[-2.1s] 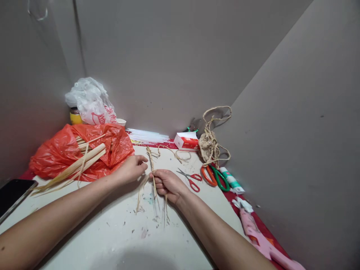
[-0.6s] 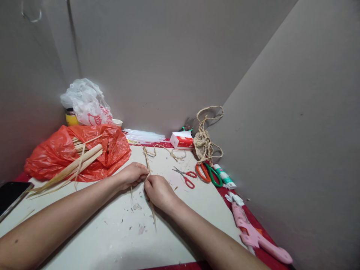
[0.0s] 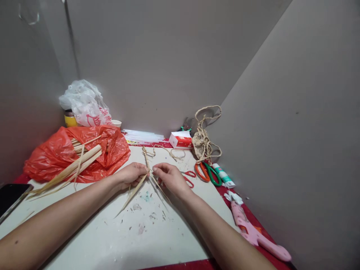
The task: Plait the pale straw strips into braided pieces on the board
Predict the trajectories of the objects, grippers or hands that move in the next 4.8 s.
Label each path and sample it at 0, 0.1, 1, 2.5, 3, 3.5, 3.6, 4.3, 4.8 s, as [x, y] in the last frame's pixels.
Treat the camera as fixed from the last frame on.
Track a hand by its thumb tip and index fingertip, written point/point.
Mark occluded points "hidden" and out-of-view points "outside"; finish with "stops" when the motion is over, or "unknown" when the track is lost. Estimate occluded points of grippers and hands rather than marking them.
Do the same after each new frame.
long pale straw strip: [70, 173] [70, 173] [70, 173] [64, 178] [88, 161] [144, 182] [161, 188] [161, 215] [151, 215]
right hand: [154, 168]/[154, 171] [151, 170]/[151, 171] [152, 177]/[152, 177] [94, 162]/[90, 164] [103, 148]/[106, 147] [125, 143]/[133, 144] [142, 157]/[149, 158] [152, 188]/[154, 190] [149, 182]/[151, 183]

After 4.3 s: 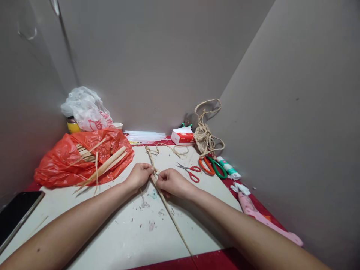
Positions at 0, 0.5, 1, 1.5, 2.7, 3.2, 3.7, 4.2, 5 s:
long pale straw strip: [169, 211] [160, 212] [143, 214] [137, 214] [165, 176] [173, 183] [175, 192] [177, 203] [171, 201]
thin straw offcut: hidden hidden hidden hidden hidden [157, 178] [89, 174] stops
right hand: [158, 186]/[161, 188] [155, 180]/[157, 181] [151, 181]/[153, 181] [149, 179]/[151, 183] [175, 173]/[174, 176] [150, 161]/[154, 167] [136, 141]/[136, 153] [157, 172]/[156, 184] [164, 169]/[167, 175]

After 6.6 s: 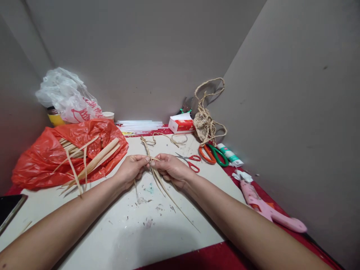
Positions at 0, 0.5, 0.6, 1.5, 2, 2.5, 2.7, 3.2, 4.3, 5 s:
left hand: [152, 158]/[150, 166] [153, 158]/[155, 162] [153, 159]/[155, 162] [153, 160]/[155, 161] [153, 161]/[155, 161] [153, 160]/[154, 161] [153, 159]/[152, 162] [153, 161]/[153, 165] [154, 160]/[152, 164] [154, 165]/[156, 168]
right hand: [150, 163]/[158, 163] [149, 166]/[156, 165] [149, 165]/[156, 164] [151, 160]/[155, 160] [151, 160]/[155, 163] [150, 160]/[157, 164] [151, 161]/[158, 163] [154, 164]/[155, 170] [153, 158]/[153, 164] [151, 164]/[153, 170]

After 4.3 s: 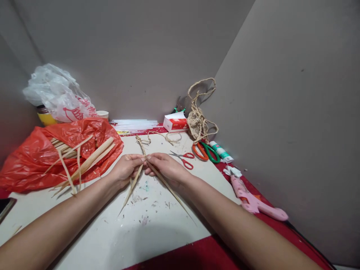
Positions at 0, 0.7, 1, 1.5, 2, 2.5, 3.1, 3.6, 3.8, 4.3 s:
left hand: [149, 159]/[147, 162] [149, 163]/[151, 166] [145, 165]/[147, 171] [149, 174]/[152, 170] [148, 165]/[149, 167] [143, 164]/[144, 169] [146, 165]/[142, 170] [145, 165]/[139, 169] [146, 165]/[141, 169] [148, 160]/[143, 167]
right hand: [148, 157]/[148, 162] [146, 162]/[148, 168] [146, 164]/[143, 170] [144, 167]/[147, 173] [143, 163]/[151, 169] [145, 165]/[147, 172] [149, 166]/[152, 173] [145, 170]/[145, 178] [145, 175]/[147, 182] [144, 159]/[150, 171]

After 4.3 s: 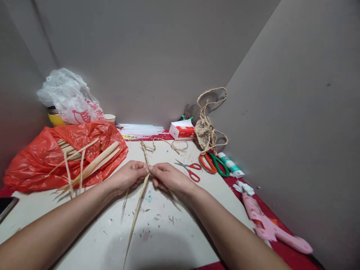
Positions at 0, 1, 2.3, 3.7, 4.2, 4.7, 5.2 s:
left hand: [153, 169]/[147, 176] [149, 189]/[151, 189] [151, 173]/[151, 182] [155, 172]/[147, 177] [156, 176]/[152, 181] [152, 182]/[147, 189] [156, 223]/[155, 224]
right hand: [149, 167]/[155, 180] [151, 177]/[159, 183] [152, 176]/[152, 185] [153, 163]/[159, 175] [152, 172]/[158, 183] [152, 176]/[156, 182] [150, 178]/[151, 183]

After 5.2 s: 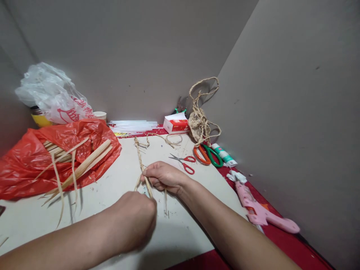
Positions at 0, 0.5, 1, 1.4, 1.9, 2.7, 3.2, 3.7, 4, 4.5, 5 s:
left hand: [151, 220]/[149, 221] [146, 172]/[145, 177] [145, 171]/[145, 180] [146, 170]/[142, 179] [145, 171]/[137, 180] [146, 171]/[139, 176] [145, 175]/[138, 182] [145, 178]/[141, 185] [148, 204]/[149, 204] [144, 172]/[146, 175] [142, 173]/[137, 179]
right hand: [143, 175]/[144, 180] [144, 172]/[145, 178] [143, 174]/[146, 182] [150, 173]/[153, 180] [145, 183]/[147, 193] [141, 167]/[147, 181] [145, 174]/[151, 181] [145, 175]/[153, 181] [143, 177]/[145, 183] [143, 176]/[144, 182] [143, 178]/[144, 185]

